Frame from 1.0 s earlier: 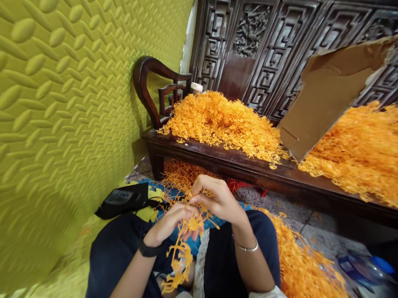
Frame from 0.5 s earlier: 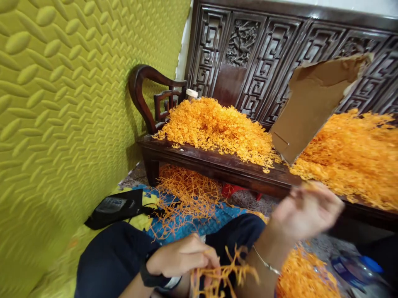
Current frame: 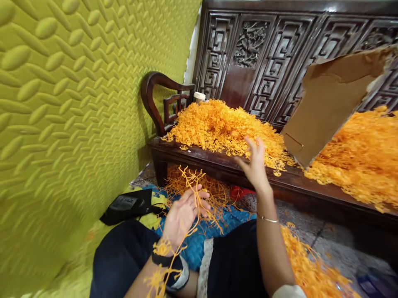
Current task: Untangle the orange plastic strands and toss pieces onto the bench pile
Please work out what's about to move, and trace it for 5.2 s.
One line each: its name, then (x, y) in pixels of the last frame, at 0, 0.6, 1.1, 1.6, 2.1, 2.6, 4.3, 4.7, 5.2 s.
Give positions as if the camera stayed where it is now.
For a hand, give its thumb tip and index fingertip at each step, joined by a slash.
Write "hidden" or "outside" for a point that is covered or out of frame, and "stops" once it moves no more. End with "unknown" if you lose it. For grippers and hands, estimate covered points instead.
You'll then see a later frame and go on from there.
branching orange plastic strand: (185, 228) (176, 210) (189, 221) (192, 196) (195, 216) (215, 226) (216, 240) (211, 236) (215, 270)
left hand: (188, 199)/(201, 189) (172, 186)/(185, 177) (178, 193)/(198, 188) (199, 203)/(204, 213) (197, 209)/(212, 229) (209, 210)/(221, 243) (206, 218)/(214, 251) (204, 214)/(208, 245) (216, 240)/(216, 276)
right hand: (236, 159)/(239, 150) (195, 212)/(188, 200) (190, 222)/(184, 226) (195, 198)/(199, 199) (242, 170)/(240, 174) (250, 160)/(261, 147) (236, 170)/(245, 155) (215, 189)/(208, 182) (281, 176)/(277, 176)

